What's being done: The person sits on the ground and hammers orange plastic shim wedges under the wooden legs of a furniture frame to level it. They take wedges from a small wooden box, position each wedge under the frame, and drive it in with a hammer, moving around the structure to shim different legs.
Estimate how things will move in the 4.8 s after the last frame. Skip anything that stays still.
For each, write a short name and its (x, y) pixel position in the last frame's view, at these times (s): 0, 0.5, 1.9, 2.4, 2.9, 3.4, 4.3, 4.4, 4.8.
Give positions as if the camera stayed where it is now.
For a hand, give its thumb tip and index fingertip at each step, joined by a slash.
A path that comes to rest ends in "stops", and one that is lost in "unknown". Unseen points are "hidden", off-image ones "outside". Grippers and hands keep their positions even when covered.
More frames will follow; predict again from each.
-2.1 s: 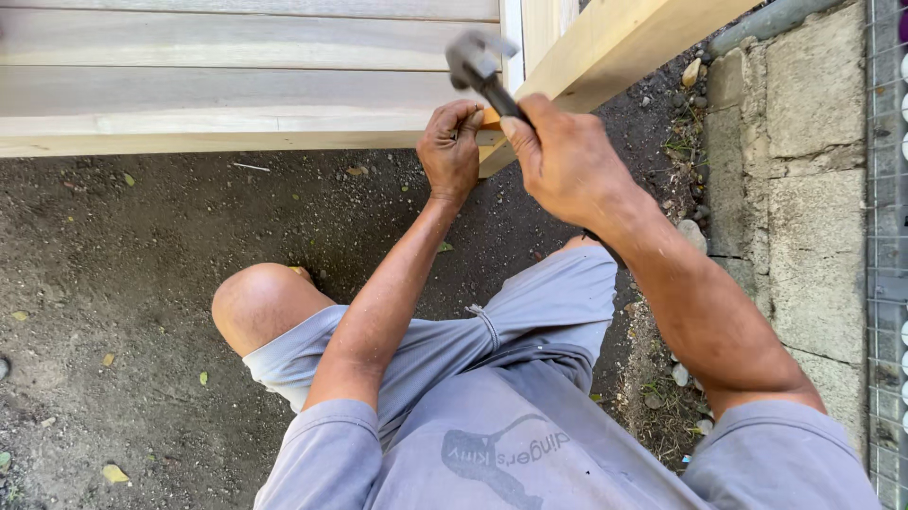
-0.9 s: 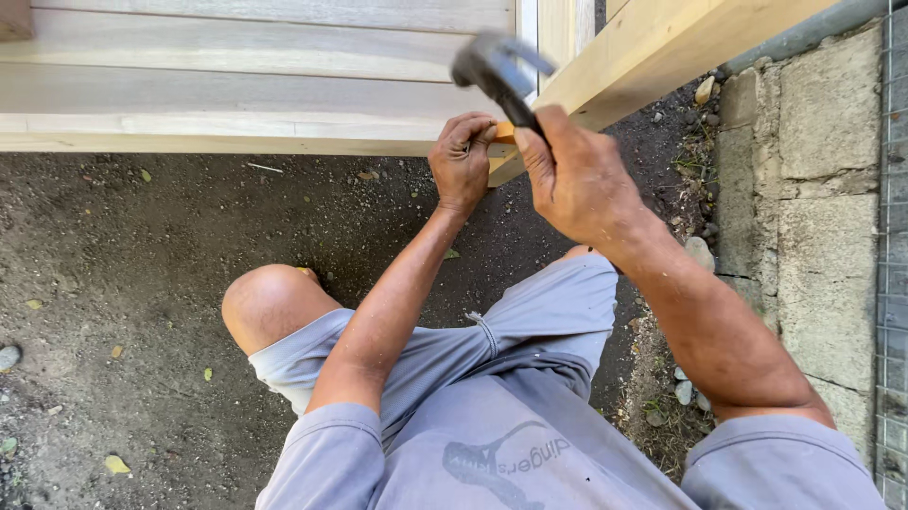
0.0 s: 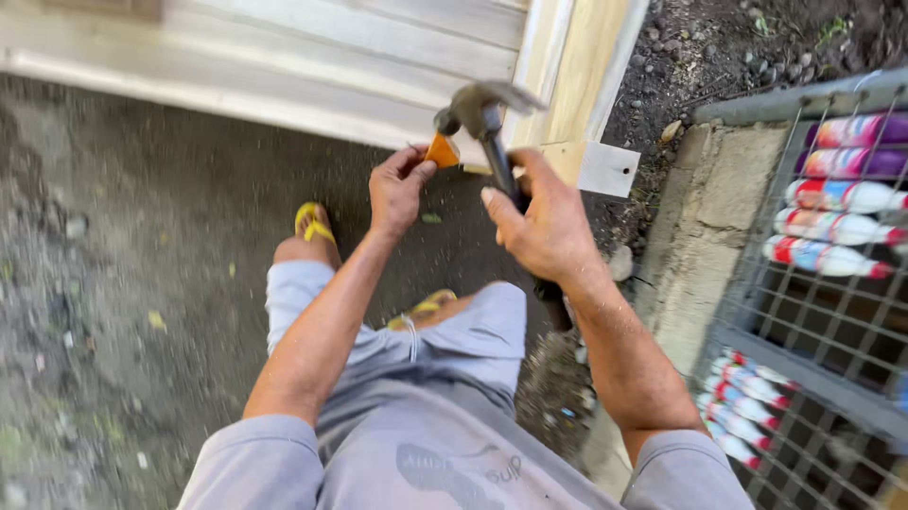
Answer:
claw hammer with black handle: (506, 181) (413, 152) (418, 161) (422, 152) (440, 138) (427, 142) (436, 132) (420, 129) (433, 117)
orange triangular wedge: (443, 152) (401, 192) (476, 154) (498, 111) (514, 108) stops
left hand: (433, 164)/(432, 147) (401, 216)/(397, 201) (482, 166)/(473, 161) (495, 122)/(488, 113) (512, 121)/(506, 110) (512, 121)/(506, 110) (519, 120)/(506, 110) stops
right hand: (487, 195)/(501, 172) (401, 169)/(406, 139) (422, 171)/(413, 159) (424, 160)/(414, 151) (437, 151)/(435, 136) (425, 156)/(425, 140) (430, 143)/(438, 129) (417, 139)/(426, 126) (428, 126)/(438, 111)

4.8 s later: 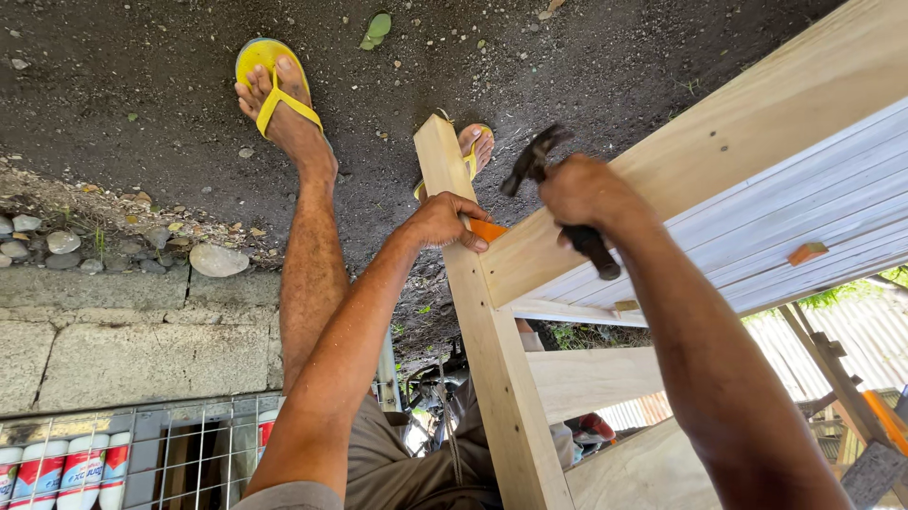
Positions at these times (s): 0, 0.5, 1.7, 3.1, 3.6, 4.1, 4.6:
claw hammer with black handle: (559, 191) (574, 167) (554, 205) (600, 152) (603, 153) (544, 231) (548, 223)
left hand: (481, 252)/(486, 220) (479, 254)/(485, 222) (481, 253)/(485, 221) (481, 256)/(485, 222) (484, 256)/(472, 192) (487, 249)/(444, 189) (488, 254)/(461, 193)
right hand: (555, 182)/(558, 195) (567, 159)/(573, 176) (547, 192)/(552, 196) (587, 167)/(586, 175) (584, 160)/(590, 170) (540, 198)/(551, 204) (540, 201)/(543, 205)

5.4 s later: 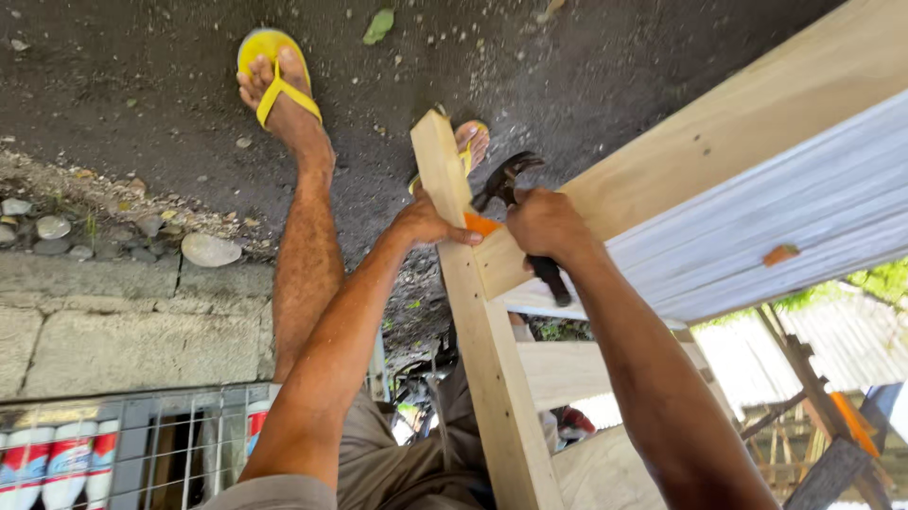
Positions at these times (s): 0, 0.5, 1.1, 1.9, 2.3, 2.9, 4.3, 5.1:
claw hammer with black handle: (525, 221) (539, 198) (554, 191) (515, 149) (531, 137) (576, 139) (560, 121) (564, 95)
orange triangular wedge: (481, 224) (481, 223) (483, 225) (485, 231) (485, 231) (497, 240) (496, 237) (498, 233)
left hand: (473, 246)/(452, 194) (474, 245)/(452, 196) (476, 243)/(429, 186) (470, 137)/(472, 116) (498, 170)/(502, 166) (509, 213)/(504, 214) stops
right hand: (518, 191)/(522, 198) (530, 210)/(535, 208) (544, 181)/(551, 188) (485, 176)/(497, 175) (508, 161)/(520, 169) (588, 152)/(569, 132) (577, 138)/(550, 122) (568, 113)/(552, 102)

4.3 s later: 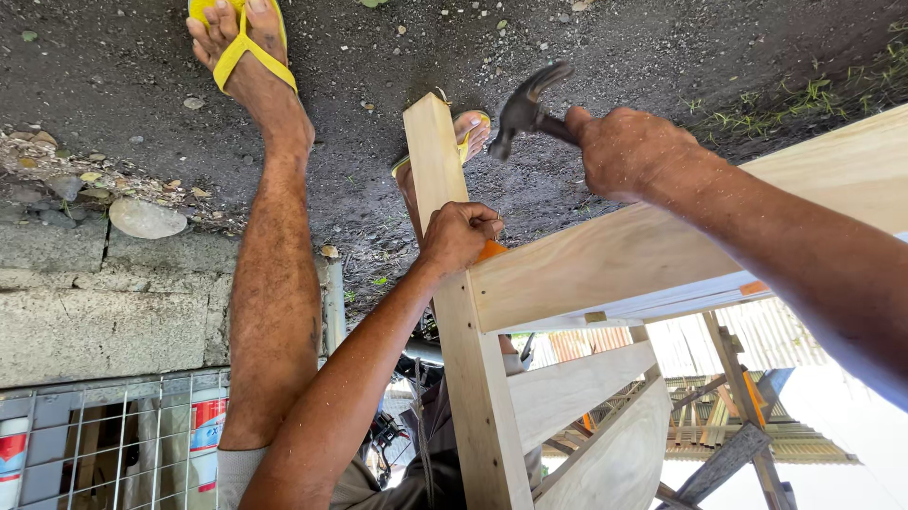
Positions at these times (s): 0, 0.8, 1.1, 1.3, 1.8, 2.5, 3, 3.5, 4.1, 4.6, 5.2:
claw hammer with black handle: (585, 139) (593, 107) (583, 135) (581, 152) (589, 143) (594, 146) (594, 88) (575, 172) (586, 77) (576, 162) (583, 74)
orange triangular wedge: (490, 251) (493, 247) (492, 246) (492, 245) (491, 244) (488, 241) (482, 230) stops
left hand: (502, 226)/(497, 224) (502, 224)/(497, 223) (501, 225)/(496, 223) (502, 225)/(495, 221) (500, 223)/(495, 219) (497, 222)/(493, 220) (498, 249)/(477, 203) (499, 249)/(471, 198) (498, 247)/(470, 191) stops
right hand: (603, 164)/(571, 135) (595, 132)/(576, 111) (590, 149)/(567, 132) (589, 146)/(568, 132) (587, 145)/(570, 137) (594, 148)/(578, 142) (584, 111)/(582, 108) (579, 146)/(565, 132) (577, 110)/(572, 94) (578, 136)/(577, 120) (576, 107)/(569, 81)

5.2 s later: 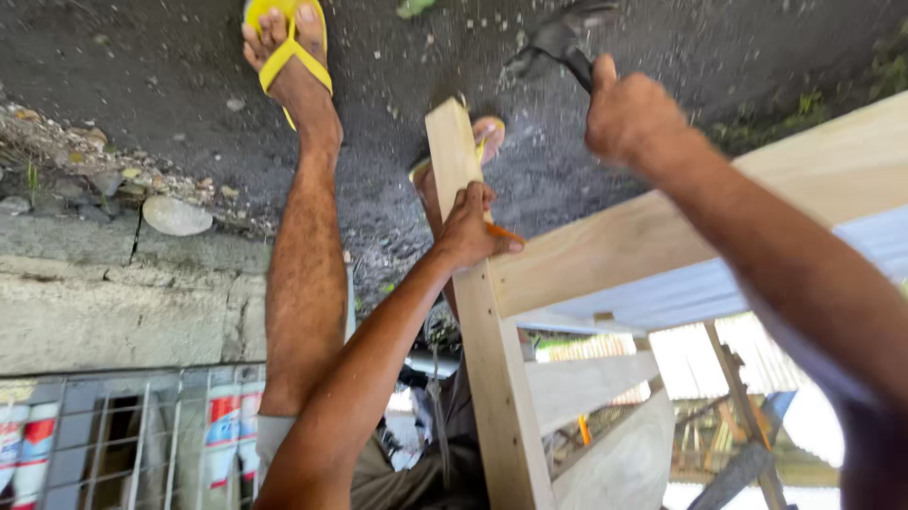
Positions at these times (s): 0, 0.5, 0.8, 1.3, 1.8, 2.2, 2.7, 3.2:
claw hammer with black handle: (603, 92) (598, 125) (597, 154) (618, 93) (615, 80) (617, 103) (610, 125) (592, 228)
right hand: (597, 122)/(590, 98) (587, 151)/(580, 82) (576, 174)/(561, 134) (593, 123)/(578, 74) (594, 128)/(589, 54) (597, 145)/(581, 74) (602, 156)/(604, 87) (589, 217)/(573, 186)

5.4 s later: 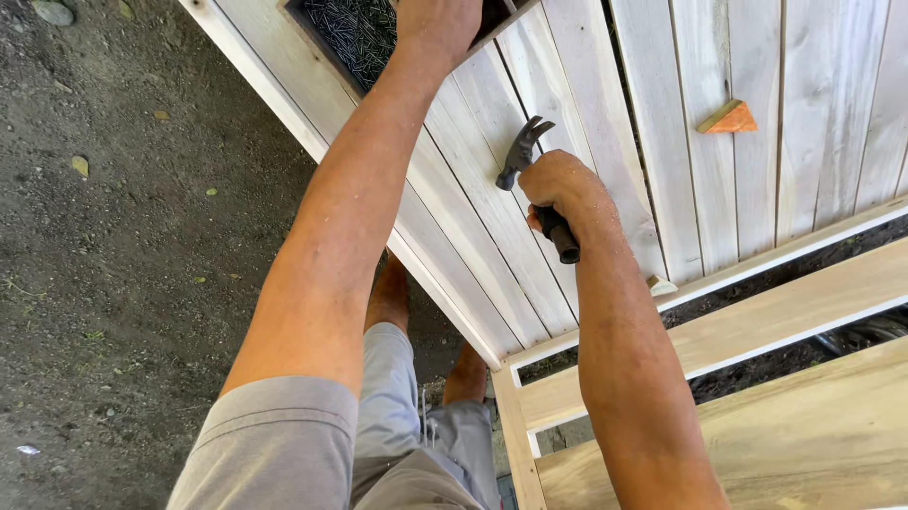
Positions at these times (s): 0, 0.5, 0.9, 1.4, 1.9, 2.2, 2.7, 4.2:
claw hammer with black handle: (541, 191) (540, 177) (538, 180) (541, 203) (642, 277) (753, 374) (749, 378) outside
orange triangular wedge: (660, 285) (660, 285) (660, 285) (660, 285) (660, 285) (660, 285) (650, 274) outside
right hand: (526, 176)/(534, 200) (528, 168)/(536, 184) (536, 173)/(533, 186) (525, 176)/(529, 194) (640, 261)/(631, 284) (753, 359)/(731, 370) (740, 378)/(738, 384) outside

